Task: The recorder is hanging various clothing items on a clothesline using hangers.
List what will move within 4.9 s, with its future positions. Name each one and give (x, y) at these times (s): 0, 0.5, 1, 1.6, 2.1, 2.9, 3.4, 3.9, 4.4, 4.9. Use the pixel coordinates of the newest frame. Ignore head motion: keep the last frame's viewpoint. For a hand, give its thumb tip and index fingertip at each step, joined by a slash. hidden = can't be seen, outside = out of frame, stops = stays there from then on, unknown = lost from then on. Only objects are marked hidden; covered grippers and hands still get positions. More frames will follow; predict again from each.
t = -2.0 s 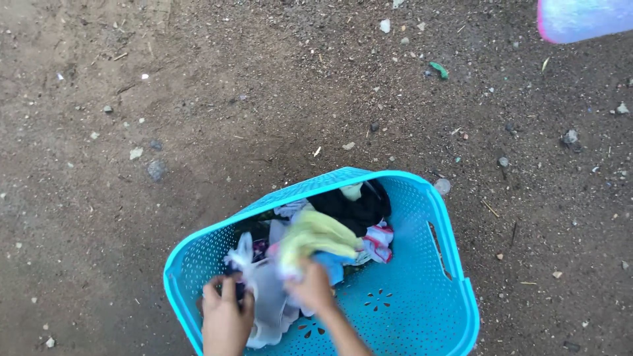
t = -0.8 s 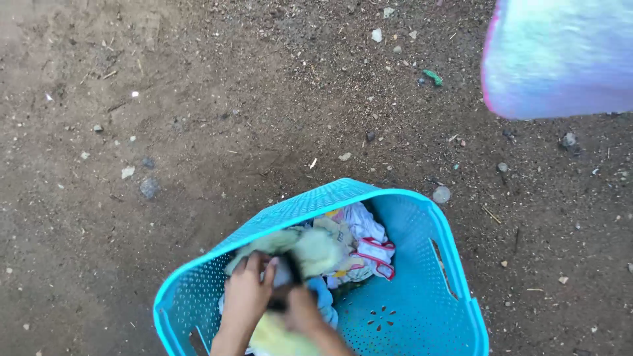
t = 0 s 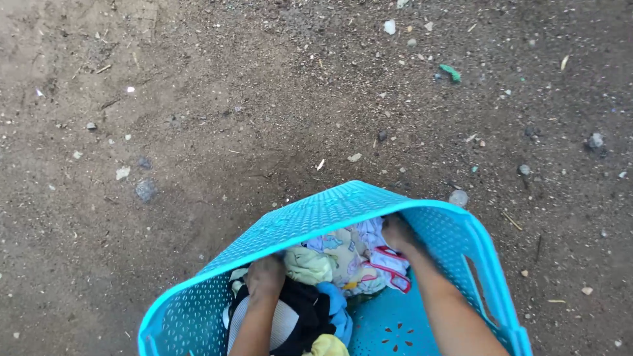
green plaid skirt: hidden hidden (321, 250) outside hidden hidden hidden hidden hidden hidden
left hand: (272, 255)/(268, 257) (285, 250)/(282, 237) (299, 332)/(296, 327) outside unknown
right hand: (385, 222)/(383, 214) (379, 224)/(378, 209) (396, 287)/(403, 281) outside unknown

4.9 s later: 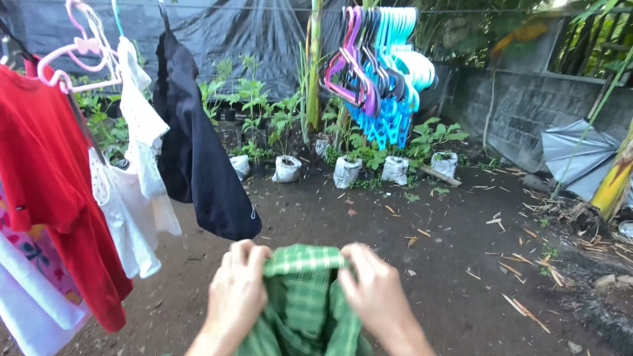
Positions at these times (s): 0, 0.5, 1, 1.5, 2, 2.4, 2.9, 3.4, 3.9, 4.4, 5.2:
green plaid skirt: (305, 307) (277, 278) (257, 247) (270, 250) (295, 244) (289, 255) (287, 283) (290, 291) (302, 303) (312, 291) (330, 242)
black plastic hanger: hidden hidden hidden (422, 48) (411, 32) (466, 85) (352, 271) (339, 237) (327, 253) (322, 232) (333, 173)
left hand: (256, 280)/(269, 255) (254, 248)/(247, 238) (244, 236)/(250, 223) (276, 237)/(267, 234) (292, 218)/(283, 221) (285, 209)/(274, 220) (300, 222)/(294, 224) (324, 229)/(310, 231) (311, 240)/(297, 242) (301, 239)/(294, 239) (277, 242)/(289, 235)
right hand: (344, 270)/(344, 259) (327, 181)/(336, 179) (407, 75)/(412, 78) (431, 59)/(436, 59) (420, 45)/(424, 45) (484, 126)/(487, 120) (396, 304)/(400, 312) (388, 265)/(388, 250) (368, 278)/(363, 271) (387, 280)/(386, 261) (373, 210)/(376, 206)

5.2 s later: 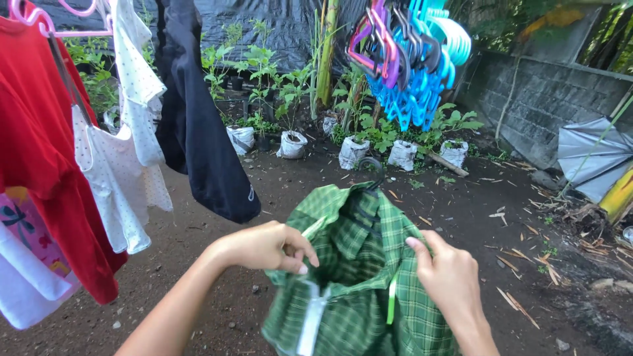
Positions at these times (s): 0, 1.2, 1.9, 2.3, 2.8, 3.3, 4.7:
green plaid skirt: (361, 277) (268, 122) hidden hidden hidden hidden (247, 136)
left hand: (299, 274)/(312, 265) (150, 239)/(159, 241) outside outside outside outside (284, 349)/(259, 315)
right hand: (412, 242)/(414, 235) (269, 51)/(278, 31) (121, 322)/(116, 322) outside outside outside (313, 299)/(320, 295)

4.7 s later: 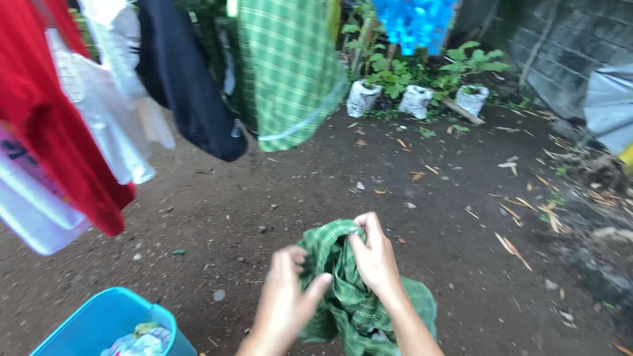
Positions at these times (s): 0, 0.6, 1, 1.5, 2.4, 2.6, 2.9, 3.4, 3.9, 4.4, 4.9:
green plaid skirt: (356, 292) (353, 277) (351, 280) (372, 240) (306, 138) (287, 123) (288, 100) (353, 108) (391, 121) (366, 141) (367, 173)
turquoise plastic hanger: hidden hidden hidden hidden outside outside outside outside outside outside (439, 161)
bunch of colorful hangers: (413, 25) (413, 25) (413, 25) (413, 25) (413, 25) outside outside outside outside outside outside
left hand: (328, 279)/(301, 251) (317, 251)/(314, 244) (320, 248)/(311, 234) (340, 181)/(344, 173) (342, 76)/outside (319, 36)/outside outside outside outside (404, 53)/(419, 13) (413, 94)/(414, 87)
right hand: (350, 236)/(356, 232) (425, 244)/(420, 224) (386, 232)/(394, 230) (446, 219)/(444, 209) outside outside outside outside outside outside (492, 202)/(491, 198)

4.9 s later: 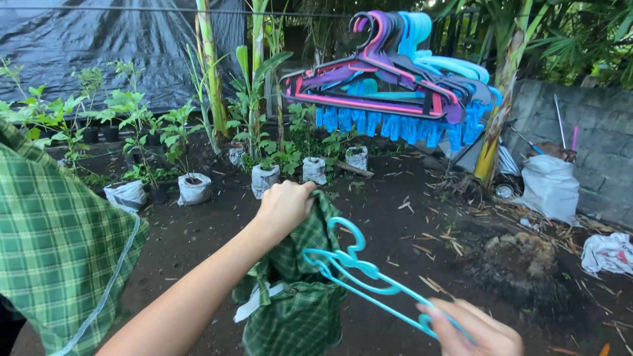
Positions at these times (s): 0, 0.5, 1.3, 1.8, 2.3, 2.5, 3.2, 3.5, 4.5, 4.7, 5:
green plaid skirt: (295, 282) (299, 317) (289, 291) (310, 299) (305, 262) (273, 250) (213, 164) (206, 165) hidden hidden hidden
turquoise plastic hanger: (361, 272) (343, 253) (282, 242) (295, 222) (264, 200) (242, 169) (172, 69) (162, 67) hidden hidden hidden
left hand: (311, 200)/(309, 192) (331, 248)/(335, 231) (265, 243)/(263, 238) (221, 217)/(233, 201) (225, 213)/(224, 188) (218, 221)/(200, 185) (102, 262)/(83, 245) (73, 269)/(50, 261) outside outside outside
right hand: (433, 309)/(430, 302) (400, 259)/(390, 260) (348, 292)/(359, 273) (362, 241)/(358, 227) (344, 213)/(339, 200) (313, 179)/(311, 169) (210, 84)/(210, 74) (200, 94)/(204, 93) outside outside outside

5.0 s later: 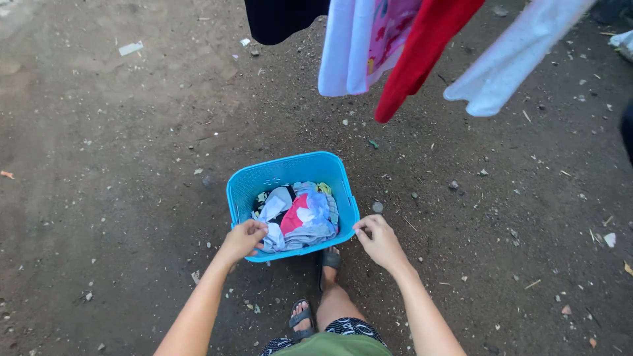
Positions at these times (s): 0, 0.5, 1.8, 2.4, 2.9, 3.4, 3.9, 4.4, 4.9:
pale yellow garment: (324, 189) (324, 189) (317, 212) (330, 175) (373, 181) (495, 282) outside outside outside
left hand: (267, 231)/(267, 228) (271, 236)/(267, 235) (268, 234)/(260, 222) (295, 250)/(291, 240) (340, 195)/(339, 187) (476, 207)/(468, 206) outside outside outside
right hand: (358, 230)/(357, 227) (327, 229)/(327, 229) (328, 220)/(325, 220) (363, 189)/(362, 201) (449, 159)/(437, 164) outside outside outside unknown

